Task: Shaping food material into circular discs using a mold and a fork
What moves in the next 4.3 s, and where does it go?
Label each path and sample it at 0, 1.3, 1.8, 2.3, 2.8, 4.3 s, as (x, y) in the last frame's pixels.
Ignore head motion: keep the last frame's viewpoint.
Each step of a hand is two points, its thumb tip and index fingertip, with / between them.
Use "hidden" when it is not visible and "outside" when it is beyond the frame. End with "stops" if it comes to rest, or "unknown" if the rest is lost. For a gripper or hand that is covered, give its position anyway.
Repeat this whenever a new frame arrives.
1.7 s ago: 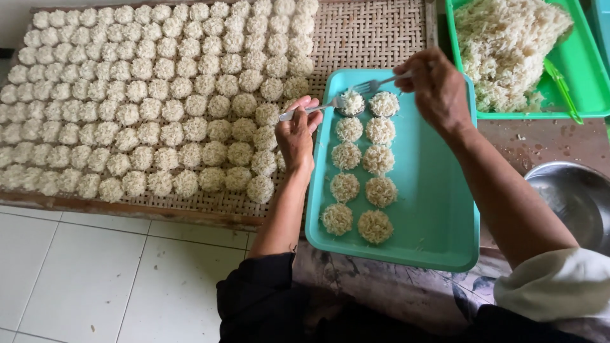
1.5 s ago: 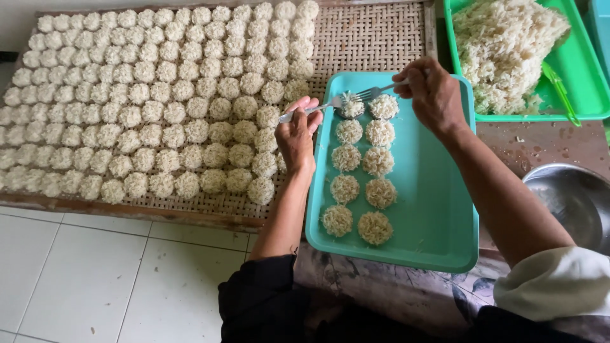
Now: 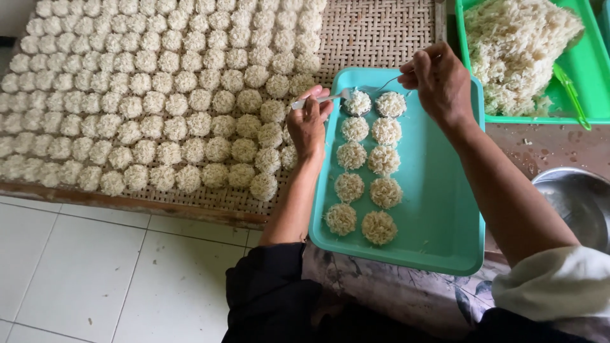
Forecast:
metal fork: (322, 99) (318, 111) (315, 107) (317, 110) (308, 107) (283, 115)
metal fork: (396, 79) (400, 85) (401, 90) (386, 94) (391, 97) (366, 77)
left hand: (313, 97)/(319, 88) (307, 108)/(315, 99) (302, 104)/(310, 96) (306, 109)/(315, 99) (294, 109)/(301, 97) (272, 118)/(278, 105)
right hand: (420, 53)/(420, 64) (426, 64)/(422, 71) (426, 72)/(422, 78) (413, 73)/(409, 80) (414, 81)/(409, 85) (379, 49)/(382, 59)

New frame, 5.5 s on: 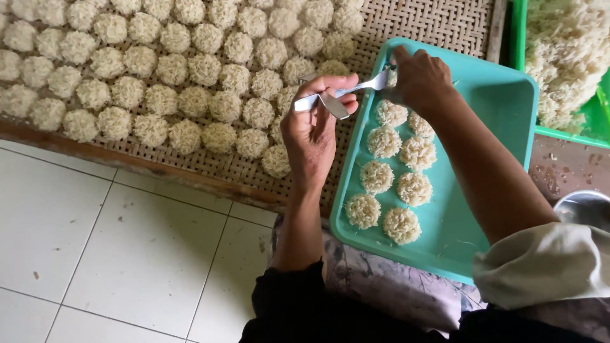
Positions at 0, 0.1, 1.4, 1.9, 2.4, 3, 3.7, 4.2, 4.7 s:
metal fork: (343, 91) (343, 90) (354, 106) (344, 105) (344, 106) (349, 103) (347, 97) stops
metal fork: (331, 103) (332, 102) (339, 114) (333, 114) (334, 115) (332, 113) stops
metal ring mold: (396, 76) (396, 75) (441, 232) stops
metal ring mold: (434, 97) (434, 97) (434, 97) (434, 97) (434, 97) (434, 97) (434, 90) (436, 88) (445, 89)
left hand: (340, 97)/(341, 80) (341, 98)/(340, 80) (349, 108)/(352, 93) (339, 108)/(342, 93) (338, 110)/(344, 95) (335, 102)/(347, 92) (340, 101)/(345, 86) stops
right hand: (385, 96)/(396, 57) (385, 96)/(396, 57) (448, 210)/(429, 193) (379, 167)/(358, 163) (388, 170)/(376, 171) (421, 127)/(413, 123) (417, 97)/(441, 70) (421, 96)/(447, 66) (436, 97)/(457, 70)

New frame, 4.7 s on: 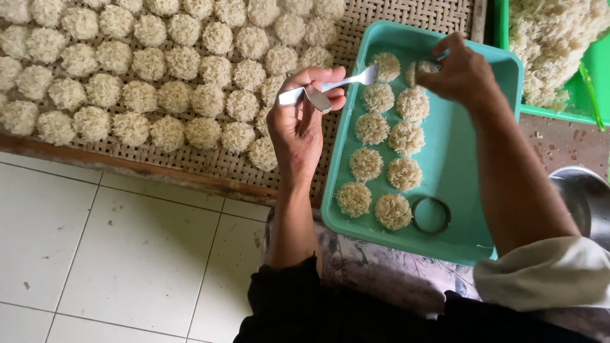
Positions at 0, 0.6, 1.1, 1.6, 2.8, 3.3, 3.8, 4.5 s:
metal ring mold: (430, 72) (441, 152) (449, 152) stops
left hand: (321, 88)/(326, 73) (327, 91)/(331, 78) stops
right hand: (422, 81)/(442, 52) (436, 162)/(451, 134) (468, 125)/(475, 121) (435, 128)/(433, 120) (454, 83)/(447, 86) (467, 125)/(457, 127) (459, 148)/(457, 140) (436, 68)/(436, 67)

